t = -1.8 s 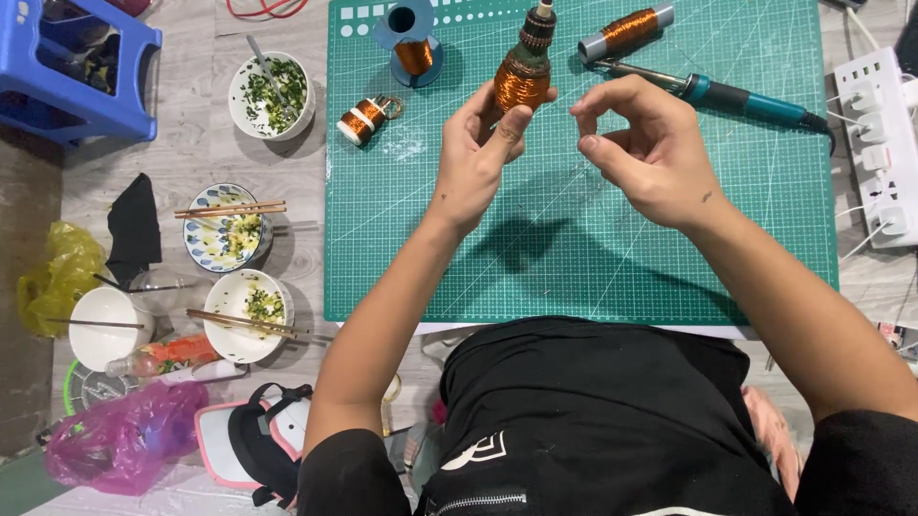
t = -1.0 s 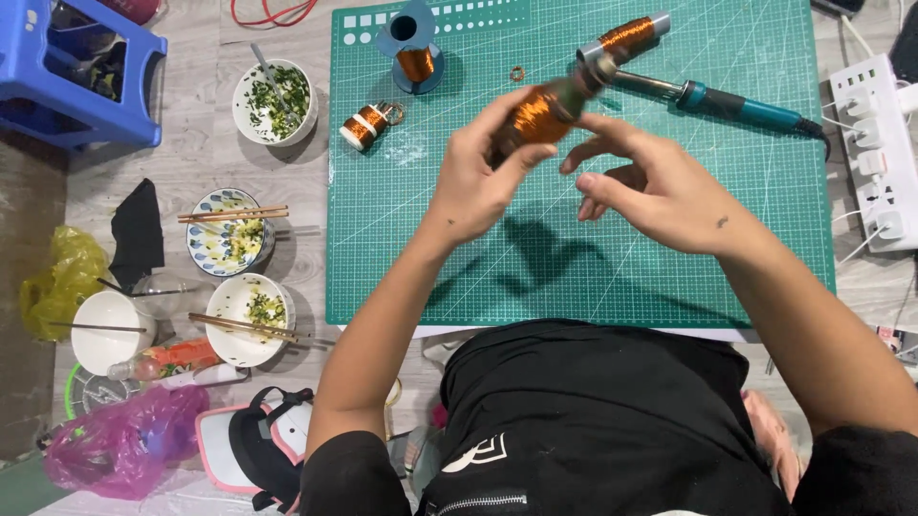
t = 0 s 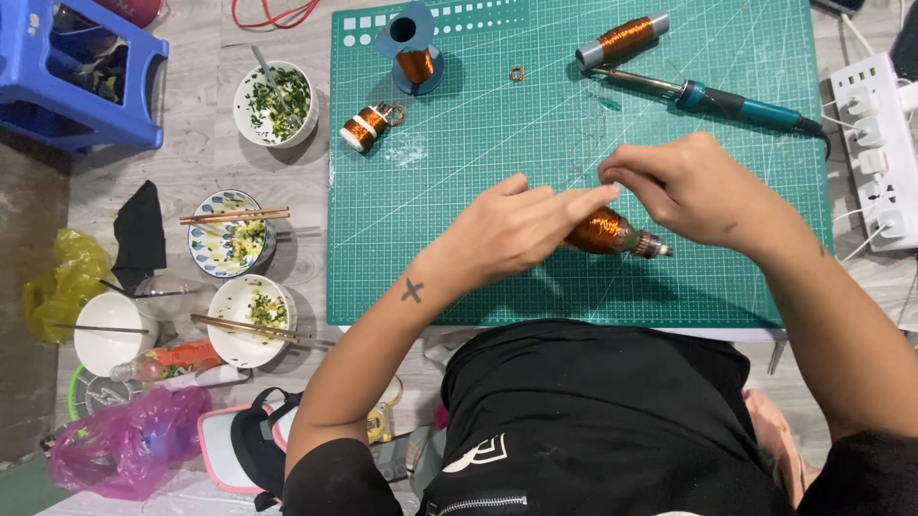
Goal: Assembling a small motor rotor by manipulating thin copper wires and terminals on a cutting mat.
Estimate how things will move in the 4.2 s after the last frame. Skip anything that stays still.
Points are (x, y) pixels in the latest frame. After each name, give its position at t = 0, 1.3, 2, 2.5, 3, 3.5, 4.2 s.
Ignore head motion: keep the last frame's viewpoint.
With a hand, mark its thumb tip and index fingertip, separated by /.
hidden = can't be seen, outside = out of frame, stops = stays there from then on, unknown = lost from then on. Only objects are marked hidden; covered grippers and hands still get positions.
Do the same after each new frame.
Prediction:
copper-wound motor rotor: (600, 231) (601, 228) (588, 179) (597, 219) (584, 118) (520, 98) (504, 91)
left hand: (575, 209)/(604, 187) (574, 208)/(610, 197) (564, 172)/(595, 145) (583, 240)/(608, 185) (597, 153)/(599, 113) (526, 120)/(557, 104) (501, 106)/(540, 92)
right hand: (614, 179)/(603, 182) (620, 191)/(611, 187) (617, 211)/(606, 200) (618, 192)/(606, 187) (617, 133)/(621, 158) (618, 134)/(597, 133) (613, 124)/(604, 120)

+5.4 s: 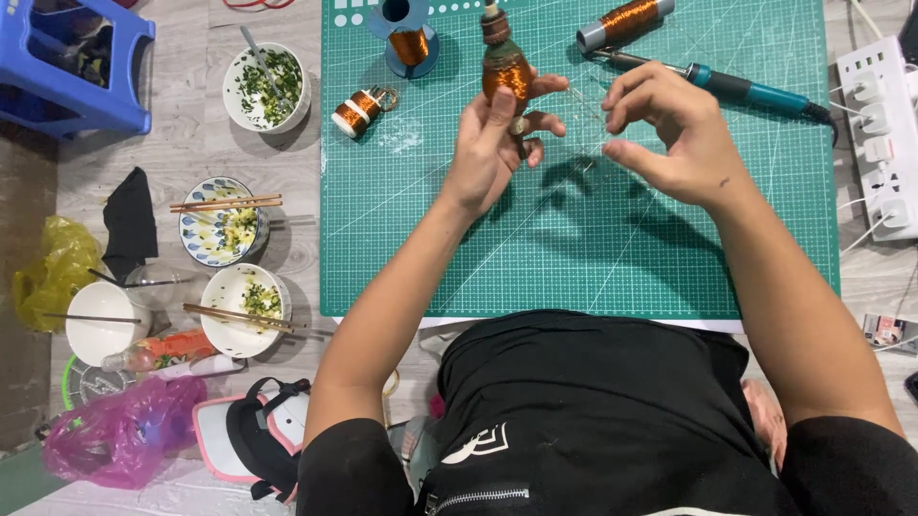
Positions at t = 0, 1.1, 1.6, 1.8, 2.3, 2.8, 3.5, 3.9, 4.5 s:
copper-wound motor rotor: (505, 76) (562, 119) (552, 138) (549, 142) (536, 147) (541, 152) (539, 160) (529, 154) (531, 148)
left hand: (508, 91)/(542, 78) (571, 144)/(584, 123) (587, 156)/(574, 151) (584, 164)/(581, 158) (569, 169)/(566, 170) (572, 174)/(569, 172) (579, 170)/(571, 164) (573, 160)/(564, 156) (569, 157)/(563, 149)
right hand: (600, 143)/(609, 132) (588, 134)/(598, 117) (586, 152)/(603, 122) (583, 162)/(596, 129) (592, 159)/(605, 135) (582, 164)/(615, 162) (579, 163)/(614, 160) (573, 161)/(582, 148) (568, 151)/(572, 150)

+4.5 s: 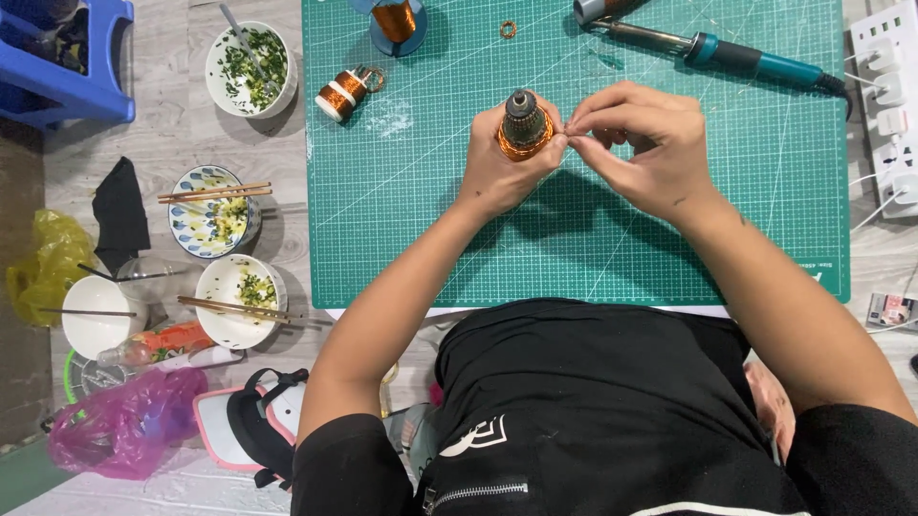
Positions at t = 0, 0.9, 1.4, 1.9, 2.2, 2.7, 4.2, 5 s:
copper-wound motor rotor: (525, 130) (539, 127) (536, 123) (533, 119) (533, 116) (547, 117) (534, 131) (528, 109)
left hand: (567, 139)/(559, 131) (576, 138)/(564, 131) (572, 137)/(562, 128) (569, 134)/(563, 123) (570, 133)/(563, 123) (582, 134)/(574, 130) (527, 126)/(563, 123) (540, 123)/(563, 112)
right hand: (565, 133)/(570, 132) (574, 134)/(573, 133) (570, 129)/(569, 131) (590, 138)/(587, 145) (608, 134)/(608, 136) (584, 127)/(587, 123) (571, 150)/(583, 129) (591, 131)/(593, 118)

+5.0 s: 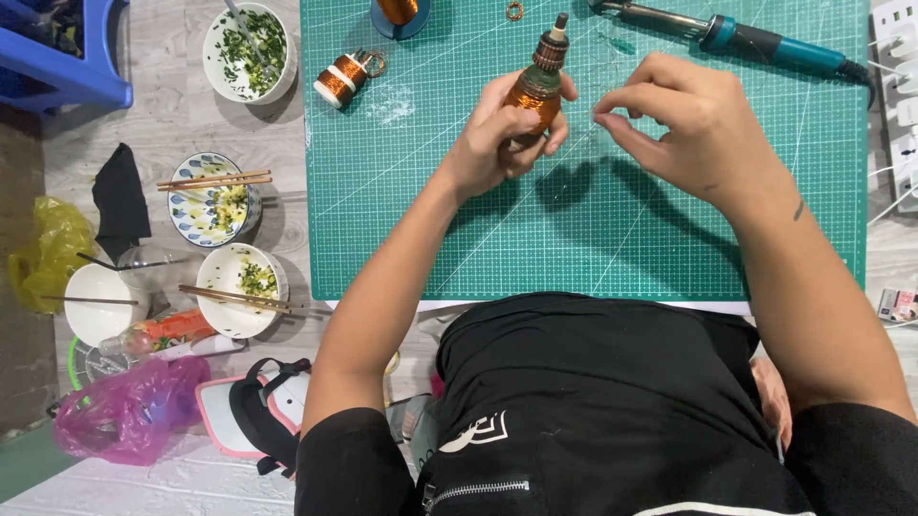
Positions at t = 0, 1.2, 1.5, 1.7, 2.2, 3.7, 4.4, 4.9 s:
copper-wound motor rotor: (534, 97) (462, 68) (436, 59) (424, 59) (455, 69) (514, 107) (489, 89) (490, 86)
left hand: (546, 113)/(571, 101) (513, 70)/(499, 79) (487, 58)/(474, 68) (470, 48)/(459, 61) (506, 70)/(494, 80) (557, 108)/(546, 110) (535, 84)/(519, 92) (536, 85)/(521, 91)
right hand: (599, 121)/(601, 107) (619, 76)/(615, 74) (659, 36)/(647, 50) (665, 38)/(658, 47) (649, 36)/(642, 48) (619, 104)/(615, 107) (690, 46)/(683, 49) outside/(751, 5)

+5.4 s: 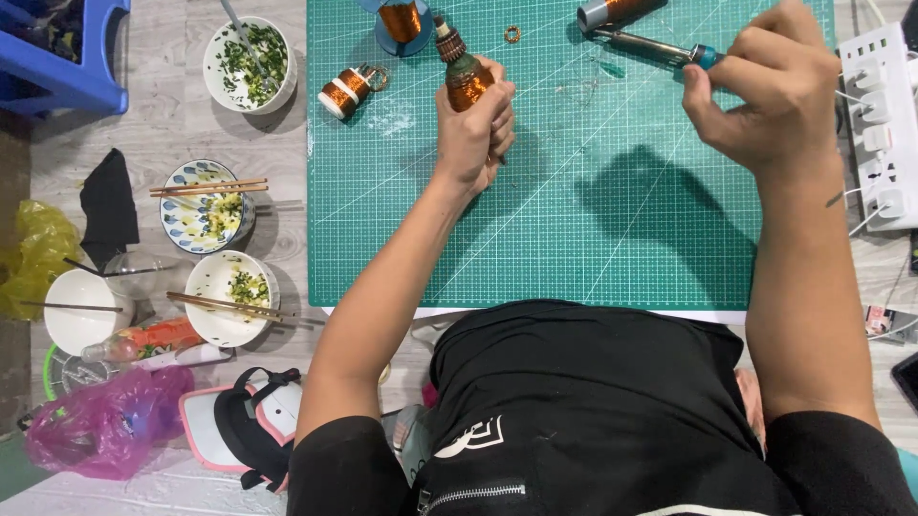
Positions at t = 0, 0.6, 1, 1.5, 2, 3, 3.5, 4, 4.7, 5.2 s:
copper-wound motor rotor: (469, 85) (480, 87) (490, 89) (483, 87) (491, 88) (486, 84) (499, 123) (482, 143) (495, 163) (485, 112)
left hand: (514, 84)/(497, 95) (525, 94)/(508, 101) (534, 98)/(517, 103) (527, 94)/(508, 100) (533, 100)/(517, 103) (535, 99)/(515, 101) (557, 134)/(538, 138) (546, 147)/(528, 149) (558, 162)/(539, 166) (542, 121)/(520, 128)
right hand: (691, 56)/(719, 92) (698, 44)/outside (717, 54)/(767, 83) (782, 72)/(707, 60) (725, 26)/(749, 27) (767, 112)/(762, 84) outside/(861, 98) (888, 206)/(897, 224) (815, 147)/(765, 57) (855, 177)/(842, 239)

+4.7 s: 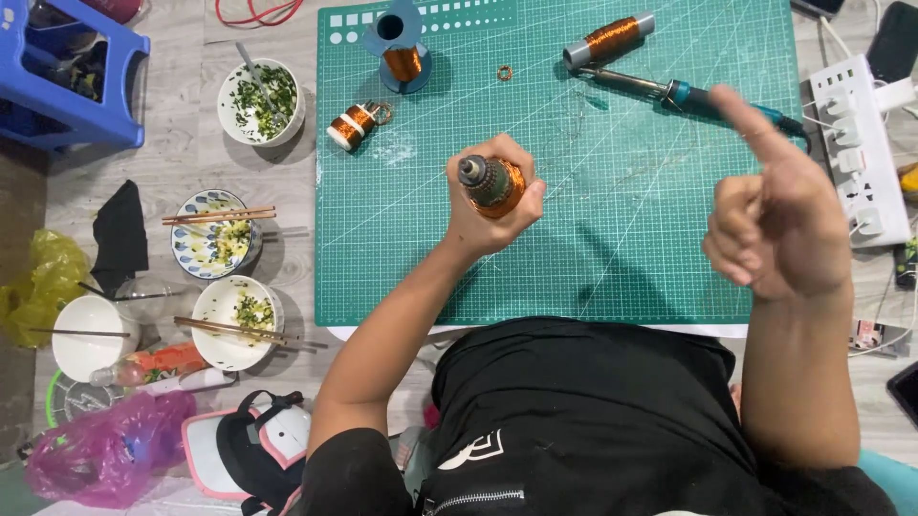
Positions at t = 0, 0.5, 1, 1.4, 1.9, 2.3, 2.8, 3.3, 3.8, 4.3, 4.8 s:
copper-wound motor rotor: (492, 185) (483, 140) (342, 83) (272, 85) (372, 111) (507, 133) (505, 115) (526, 159) (564, 215) (543, 181) (552, 196)
left hand: (549, 183)/(532, 187) (534, 148)/(514, 155) (404, 98)/(382, 100) (331, 91)/(309, 99) (423, 129)/(410, 127) (558, 168)/(544, 152) (532, 159)/(529, 149) (500, 183)/(507, 159) (545, 198)/(536, 195) (518, 189)/(542, 149) (528, 184)/(554, 163)
right hand: (771, 168)/(727, 91) (806, 193)/(803, 249) (780, 250)/(765, 272) (822, 204)/(805, 239) (781, 250)/(795, 168) (582, 221)/(566, 169) (596, 206)/(584, 204) (618, 243)/(581, 235) (583, 148)/(570, 152) (612, 178)/(559, 157) (599, 165)/(569, 152)

